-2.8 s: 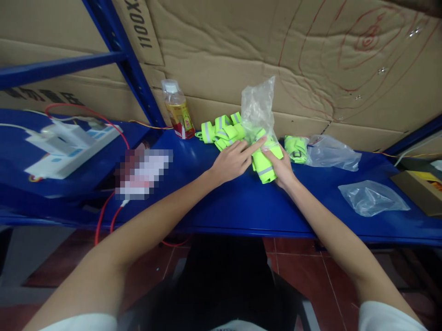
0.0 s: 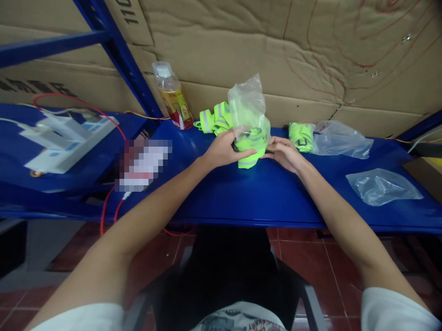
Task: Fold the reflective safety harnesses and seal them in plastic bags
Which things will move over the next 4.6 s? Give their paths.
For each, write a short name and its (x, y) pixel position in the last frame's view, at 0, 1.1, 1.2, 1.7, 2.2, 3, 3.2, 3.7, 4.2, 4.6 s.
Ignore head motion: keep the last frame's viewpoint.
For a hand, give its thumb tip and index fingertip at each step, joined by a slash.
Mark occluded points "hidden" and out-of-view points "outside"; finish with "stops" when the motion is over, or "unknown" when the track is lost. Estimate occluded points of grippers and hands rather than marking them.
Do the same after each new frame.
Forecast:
neon yellow reflective harness: (251, 147) (253, 144) (254, 144) (251, 132) (255, 127) (255, 128) (255, 128) (256, 127) (253, 131) (251, 133)
clear plastic zip bag: (249, 110) (253, 112) (251, 112) (251, 110) (255, 113) (256, 116) (254, 116) (256, 117) (254, 119) (257, 122)
left hand: (255, 155)/(253, 130) (261, 155)/(254, 138) (261, 150)/(254, 137) (249, 129)/(237, 117) (255, 143)/(245, 121) (253, 141)/(247, 126) (253, 137)/(246, 126) (253, 149)/(255, 118) (255, 145)/(250, 124) (254, 146)/(253, 126)
right hand: (266, 148)/(271, 146) (265, 142)/(264, 131) (263, 143)/(267, 123) (258, 152)/(262, 126) (266, 139)/(266, 126) (267, 141)/(269, 129) (260, 148)/(267, 125) (260, 146)/(268, 127) (263, 144)/(265, 128) (263, 143)/(263, 137)

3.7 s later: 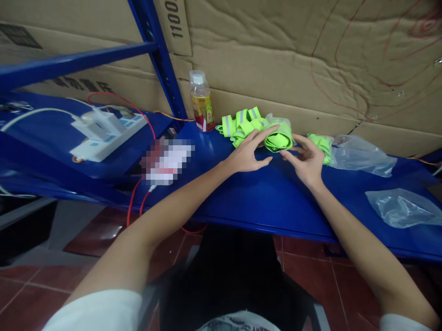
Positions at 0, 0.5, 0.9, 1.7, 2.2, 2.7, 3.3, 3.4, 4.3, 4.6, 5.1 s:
neon yellow reflective harness: (278, 137) (274, 140) (272, 141) (273, 147) (276, 149) (277, 150) (276, 157) (278, 157) (284, 154) (286, 153) (279, 161)
clear plastic zip bag: (279, 127) (276, 129) (279, 132) (283, 149) (283, 149) (280, 148) (279, 158) (280, 158) (283, 154) (285, 153) (281, 155)
left hand: (273, 157)/(278, 128) (275, 153)/(271, 133) (273, 154)/(274, 135) (274, 154)/(271, 141) (275, 160)/(277, 144) (273, 151)/(274, 143) (272, 161)/(277, 148) (271, 160)/(279, 152) (280, 170)/(282, 139) (283, 169)/(282, 141) (283, 150)/(277, 147)
right hand: (280, 155)/(289, 137) (283, 153)/(286, 139) (283, 152)/(284, 146) (284, 156)/(287, 160) (275, 156)/(282, 143) (285, 152)/(282, 143) (280, 163)/(278, 147) (281, 164)/(278, 145) (284, 158)/(287, 144) (295, 147)/(290, 141) (284, 150)/(289, 146)

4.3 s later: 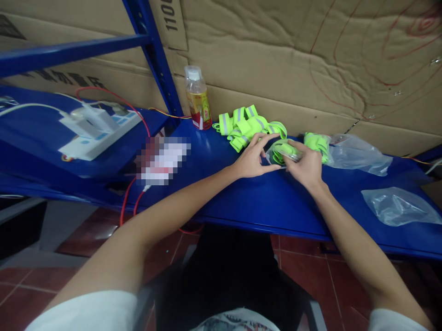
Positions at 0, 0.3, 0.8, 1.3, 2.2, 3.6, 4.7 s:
neon yellow reflective harness: (282, 153) (283, 151) (276, 160) (271, 171) (260, 172) (264, 163) (269, 165)
clear plastic zip bag: (280, 153) (283, 152) (279, 153) (268, 168) (264, 168) (265, 161) (268, 163)
left hand: (278, 168)/(280, 138) (281, 168)/(279, 139) (281, 148)/(275, 145) (281, 149)/(270, 155) (278, 157)/(274, 149) (272, 134)/(266, 139) (262, 131)/(261, 135)
right hand: (281, 156)/(285, 143) (293, 145)/(288, 139) (282, 148)/(287, 145) (286, 143)/(291, 161) (289, 151)/(297, 160) (285, 145)/(283, 153) (293, 139)/(291, 144)

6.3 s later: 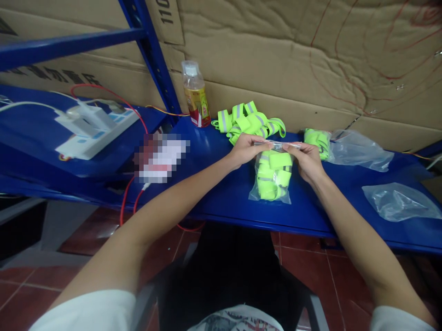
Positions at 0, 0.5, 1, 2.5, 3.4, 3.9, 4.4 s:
neon yellow reflective harness: (274, 175) (273, 178) (273, 180) (278, 170) (305, 119) (315, 143) (315, 143)
clear plastic zip bag: (272, 172) (271, 176) (272, 178) (277, 167) (309, 115) (313, 138) (313, 138)
left hand: (276, 147)/(272, 147) (277, 148)/(272, 148) (277, 151)/(275, 150) (276, 136)/(274, 144) (271, 150)/(272, 133) (269, 155)/(271, 153) (259, 153)/(260, 132)
right hand: (280, 147)/(283, 145) (278, 149)/(281, 148) (275, 152)/(278, 150) (288, 144)/(291, 141) (299, 135)/(311, 121) (330, 130)/(333, 133) (335, 136)/(338, 142)

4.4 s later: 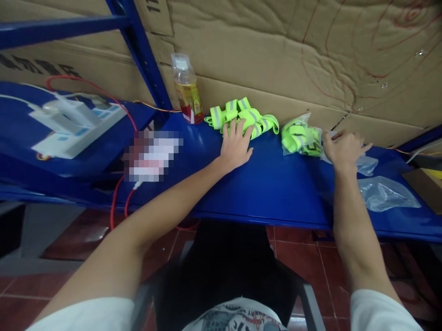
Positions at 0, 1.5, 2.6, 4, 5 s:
neon yellow reflective harness: hidden (278, 128) (275, 141) (294, 152) (289, 156)
left hand: (253, 150)/(254, 128) (250, 142)/(258, 134) (268, 156)/(270, 124) (258, 147)/(271, 135) (276, 167)/(265, 162)
right hand: (326, 133)/(328, 139) (280, 136)/(285, 120) (281, 136)/(281, 125) (345, 110)/(323, 133) (278, 100)/(297, 93)

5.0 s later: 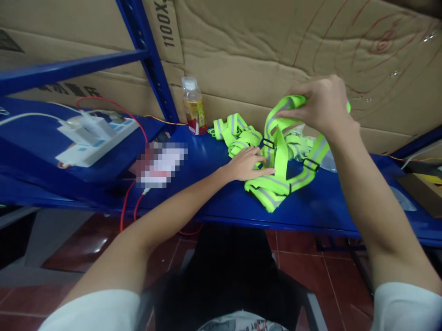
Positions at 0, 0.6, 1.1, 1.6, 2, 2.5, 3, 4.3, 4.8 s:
neon yellow reflective harness: (285, 161) (277, 157) (266, 168) (253, 181) (258, 192) (268, 184) (291, 163) (260, 196) (254, 177)
right hand: (272, 113)/(289, 107) (272, 143)/(276, 151) (279, 204)/(252, 191) (262, 186)/(253, 173) (256, 181)/(254, 175) (272, 145)/(277, 154) (312, 124)/(308, 132) (375, 92)/(348, 89) (308, 124)/(299, 139)

